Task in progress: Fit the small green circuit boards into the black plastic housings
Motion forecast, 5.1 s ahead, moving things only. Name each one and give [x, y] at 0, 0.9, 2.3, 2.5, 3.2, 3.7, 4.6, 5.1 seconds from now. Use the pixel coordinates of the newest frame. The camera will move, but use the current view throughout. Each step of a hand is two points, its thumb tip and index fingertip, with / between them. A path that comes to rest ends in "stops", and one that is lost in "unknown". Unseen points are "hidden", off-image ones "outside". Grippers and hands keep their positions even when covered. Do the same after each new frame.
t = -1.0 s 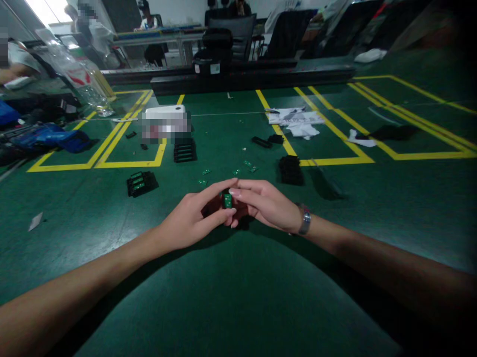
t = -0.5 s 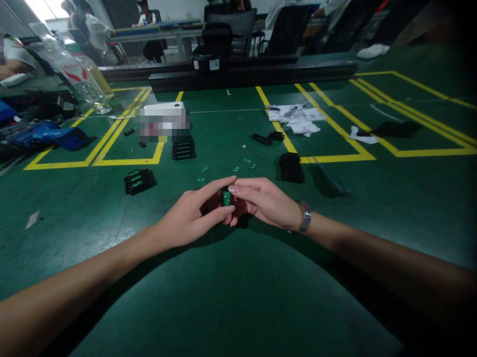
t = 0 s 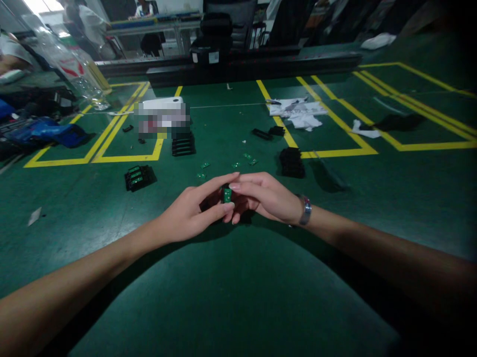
left hand: [231, 209]/[239, 175] [227, 203]/[243, 176] [216, 195]/[235, 180] [216, 195]/[234, 179] [218, 193]/[234, 180] [218, 194]/[234, 180] [218, 194]/[234, 179] [221, 197]/[238, 181]
right hand: [227, 188]/[225, 197] [232, 190]/[224, 195] [228, 193]/[215, 186] [229, 193]/[215, 185] [228, 195]/[215, 186] [228, 195]/[216, 188] [227, 193]/[215, 187] [226, 194]/[217, 191]

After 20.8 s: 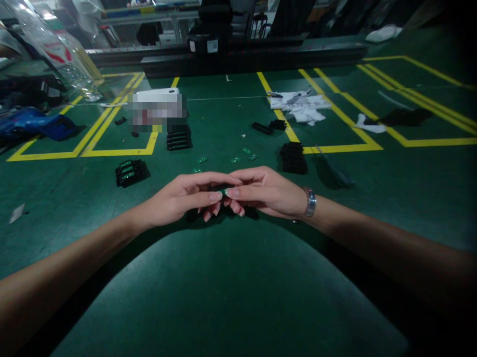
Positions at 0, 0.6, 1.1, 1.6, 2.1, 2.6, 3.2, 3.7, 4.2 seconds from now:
small green circuit board: [224, 192] [225, 189] [223, 190] [219, 187] [220, 188] [218, 185] [230, 170] [220, 182] [221, 182]
black plastic housing: hidden [224, 191] [223, 193] [219, 191] [220, 191] [218, 189] [206, 175] [208, 180] [210, 183]
left hand: [222, 196]/[240, 181] [219, 194]/[237, 177] [218, 195]/[235, 178] [213, 192]/[233, 178] [214, 192]/[233, 183] [212, 190]/[231, 176] [212, 183]/[220, 163] [215, 188]/[223, 167] [218, 191]/[227, 170]
right hand: [227, 197]/[219, 191] [231, 189]/[219, 188] [228, 190]/[216, 187] [224, 189]/[219, 192] [226, 190]/[218, 191] [224, 187]/[217, 184] [230, 171]/[232, 173] [224, 180]/[225, 179] [224, 182]/[226, 182]

